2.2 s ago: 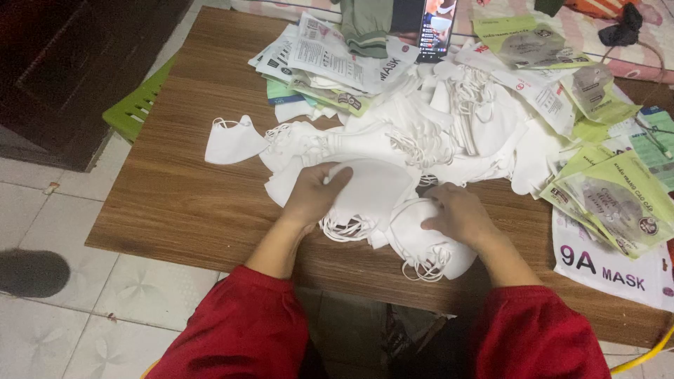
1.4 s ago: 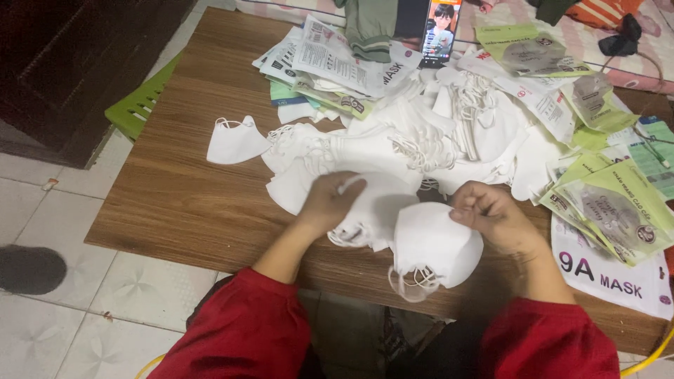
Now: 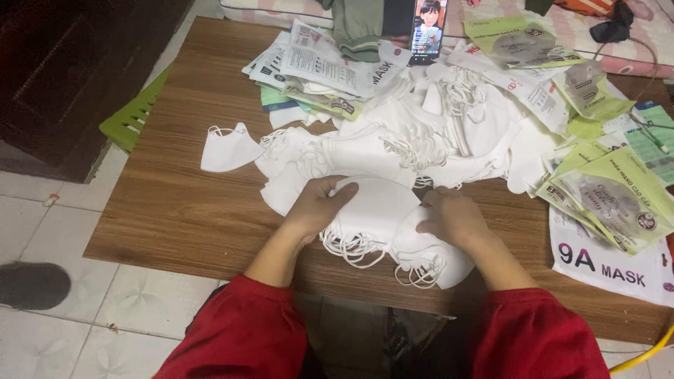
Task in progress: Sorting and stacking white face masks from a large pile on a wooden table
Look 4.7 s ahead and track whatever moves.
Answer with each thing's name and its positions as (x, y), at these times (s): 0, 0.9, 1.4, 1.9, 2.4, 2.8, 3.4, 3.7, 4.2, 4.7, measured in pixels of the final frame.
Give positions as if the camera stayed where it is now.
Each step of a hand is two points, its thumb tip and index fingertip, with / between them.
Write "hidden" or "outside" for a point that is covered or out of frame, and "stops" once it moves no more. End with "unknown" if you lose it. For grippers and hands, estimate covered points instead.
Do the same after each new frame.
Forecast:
stack of white face masks: (366, 216) (371, 211) (368, 210) (375, 232) (374, 220) (366, 228) (362, 236) (367, 241) (344, 217) (356, 231)
white face mask: (430, 242) (443, 234) (443, 231) (398, 222) hidden hidden hidden hidden hidden hidden
white face mask: hidden hidden hidden hidden (443, 236) (445, 235) (427, 240) (390, 230) hidden hidden
white face mask: hidden hidden hidden hidden hidden hidden hidden hidden (428, 240) (444, 231)
left hand: (359, 183)/(364, 183) (357, 183)/(360, 182) (355, 181)/(360, 182) (372, 184)/(382, 191) (358, 191)/(365, 177) (354, 197)/(368, 197) (376, 189)/(377, 203) (378, 210)/(375, 206) (338, 185)/(340, 183) (357, 196)/(359, 196)
right hand: (420, 228)/(425, 208) (451, 211)/(449, 205) (460, 205)/(457, 203) (419, 201)/(419, 200) (435, 220)/(432, 194) (452, 209)/(448, 200) (432, 215)/(427, 209) (407, 210)/(405, 198) (424, 223)/(429, 210) (455, 203)/(456, 193)

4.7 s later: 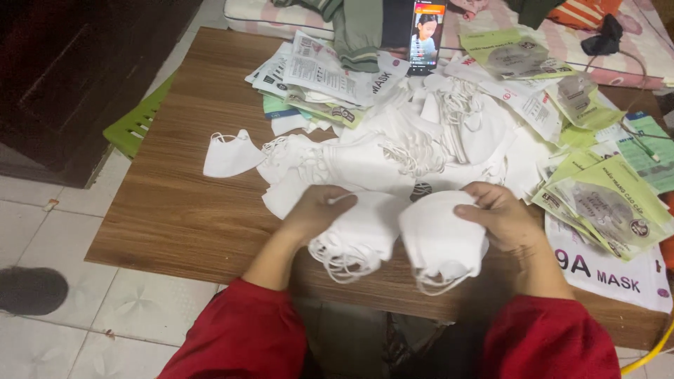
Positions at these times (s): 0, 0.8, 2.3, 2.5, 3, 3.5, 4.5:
stack of white face masks: (358, 234) (364, 238) (354, 257) (356, 253) (463, 242) stops
small stack of white face masks: (454, 251) (454, 251) (444, 234) (439, 212) (375, 223) (326, 177) (238, 154)
white face mask: (442, 236) (398, 229) hidden hidden hidden hidden hidden
bunch of white face masks: hidden hidden hidden hidden (363, 164) (357, 167) (341, 173)
left hand: (358, 200)/(360, 201) (363, 197)/(366, 201) (357, 222)/(353, 222) (362, 216)/(357, 212) (350, 187)/(365, 186) (300, 165)/(301, 145) (244, 149)/(241, 137)
right hand: (453, 209)/(454, 198) (418, 217)/(419, 201) (462, 224)/(453, 215) (455, 215)/(450, 206) (415, 219)/(400, 216) (374, 223)/(379, 204) (344, 203)/(351, 163)

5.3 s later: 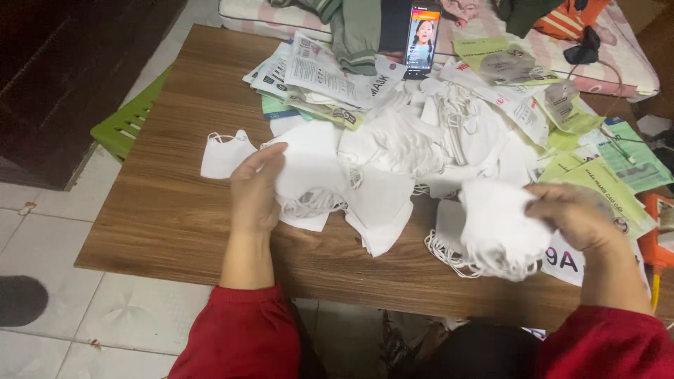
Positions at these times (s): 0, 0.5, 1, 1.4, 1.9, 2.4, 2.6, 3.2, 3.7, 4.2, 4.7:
small stack of white face masks: (311, 166) (352, 197) (378, 224) (391, 233) (392, 247) (392, 234) (378, 216) (353, 190) (343, 186) stops
bunch of white face masks: (503, 226) (479, 237) (495, 235) stops
white face mask: hidden hidden (460, 226) (465, 223) (413, 246) hidden hidden hidden hidden hidden hidden
left hand: (282, 157)/(282, 146) (328, 179)/(330, 168) (364, 206)/(371, 194) (376, 214)/(383, 208) (408, 217)/(407, 218) (383, 210)/(389, 203) (356, 192)/(364, 167) (315, 172)/(330, 161) (312, 168)/(319, 155) stops
right hand: (528, 214)/(516, 200) (479, 227)/(473, 210) (474, 228)/(476, 210) (487, 215)/(485, 188) (421, 233)/(418, 233) (436, 204)/(430, 190) (461, 214)/(460, 197) (457, 227)/(461, 215) (458, 227)/(463, 208) (455, 227)/(468, 201) (435, 216)/(433, 199)

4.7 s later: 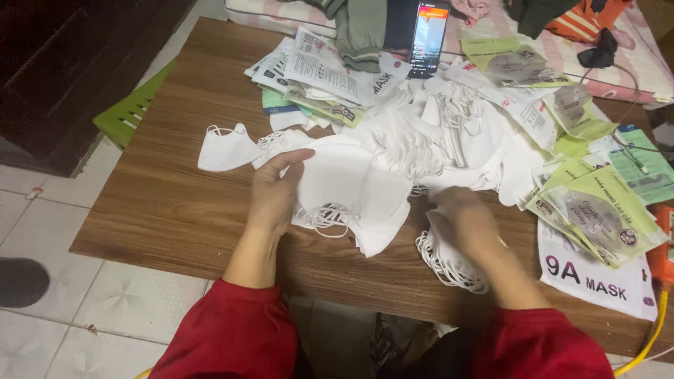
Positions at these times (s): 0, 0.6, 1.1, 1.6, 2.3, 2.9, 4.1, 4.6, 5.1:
small stack of white face masks: (333, 182) (328, 179) (329, 185) (344, 212) (344, 210) (342, 207) (343, 208) (344, 209) (350, 214)
thick bunch of white face masks: (385, 198) (378, 197) (472, 215) (462, 237) (461, 248) (464, 252) (501, 220) (472, 237) (460, 235)
left hand: (302, 164)/(309, 151) (297, 162)/(305, 148) (300, 165)/(307, 154) (324, 179)/(339, 174) (325, 180)/(336, 170) (324, 180)/(335, 169) (323, 179)/(337, 172) (321, 181)/(330, 170) (333, 188)/(340, 173)
right hand: (431, 219)/(430, 201) (386, 207)/(376, 184) (505, 202)/(497, 191) (489, 236)/(486, 226) (474, 232)/(481, 198) (454, 243)/(460, 203) (523, 238)/(518, 198) (496, 278)/(488, 256) (467, 239)/(479, 221)

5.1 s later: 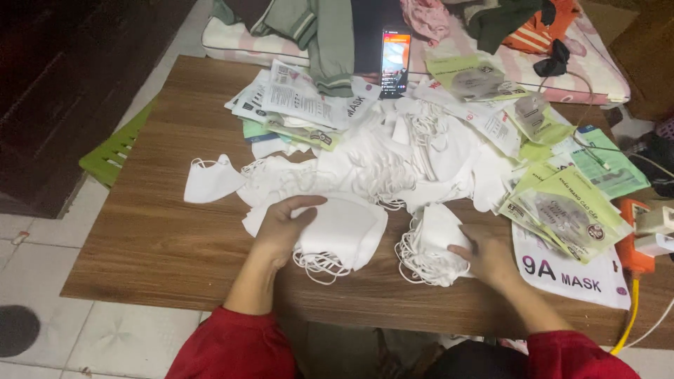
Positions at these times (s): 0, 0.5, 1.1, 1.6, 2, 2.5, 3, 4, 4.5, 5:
small stack of white face masks: (332, 234) (329, 224) (348, 221) (333, 205) (330, 205) (331, 212) (328, 202) (354, 219) (358, 231) (353, 221)
thick bunch of white face masks: (434, 245) (438, 219) (432, 171) stops
white face mask: hidden (447, 226) (420, 237) (356, 300) (353, 315) hidden hidden hidden hidden hidden
white face mask: hidden hidden hidden hidden hidden hidden (448, 232) (356, 237) hidden hidden
left hand: (314, 210)/(319, 196) (308, 205)/(312, 195) (325, 210)/(338, 206) (310, 196)/(319, 186) (308, 194)/(317, 187) (309, 196)/(319, 189) (305, 192)/(312, 182) (338, 207)/(352, 210) (344, 212)/(352, 204) (330, 207)/(343, 207)
right hand: (447, 246)/(458, 227) (456, 244)/(465, 221) (460, 241)/(442, 219) (400, 282)/(355, 274) (374, 326)/(367, 319) (366, 339)/(356, 322) (448, 225)/(459, 203) (379, 236)/(383, 233) (416, 211)/(417, 204) (453, 238)/(465, 220)

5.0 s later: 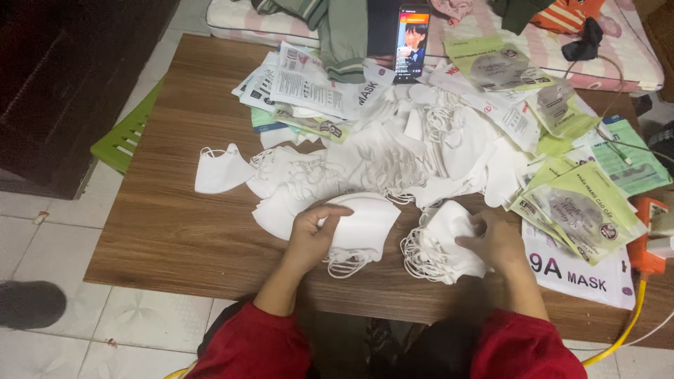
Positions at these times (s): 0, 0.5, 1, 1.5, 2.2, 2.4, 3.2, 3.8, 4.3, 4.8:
small stack of white face masks: (360, 228) (360, 236) (336, 215) (300, 195) (309, 196) (327, 208) (369, 257) (373, 247) (371, 245) (365, 253)
white face mask: (451, 234) (403, 257) hidden hidden hidden hidden hidden hidden hidden hidden
thin bunch of white face masks: (375, 226) (375, 226) (375, 226) (361, 224) (462, 238) (461, 235) hidden hidden hidden hidden
white face mask: hidden hidden hidden hidden hidden hidden hidden (463, 234) (460, 236) (396, 254)
left hand: (337, 214)/(350, 215) (352, 223)/(362, 218) (314, 197)/(317, 197) (267, 181)/(269, 176) (275, 183)/(278, 180) (300, 189)/(303, 184) (361, 221)/(371, 227) (359, 224)/(364, 221) stops
right hand: (458, 241)/(471, 222) (411, 250)/(410, 242) (413, 217)/(416, 208) (367, 226)/(395, 191) (461, 224)/(449, 201) (458, 224)/(456, 205) (383, 239)/(386, 226) (460, 217)/(467, 202) (469, 226)/(471, 218) (395, 248)/(399, 233)

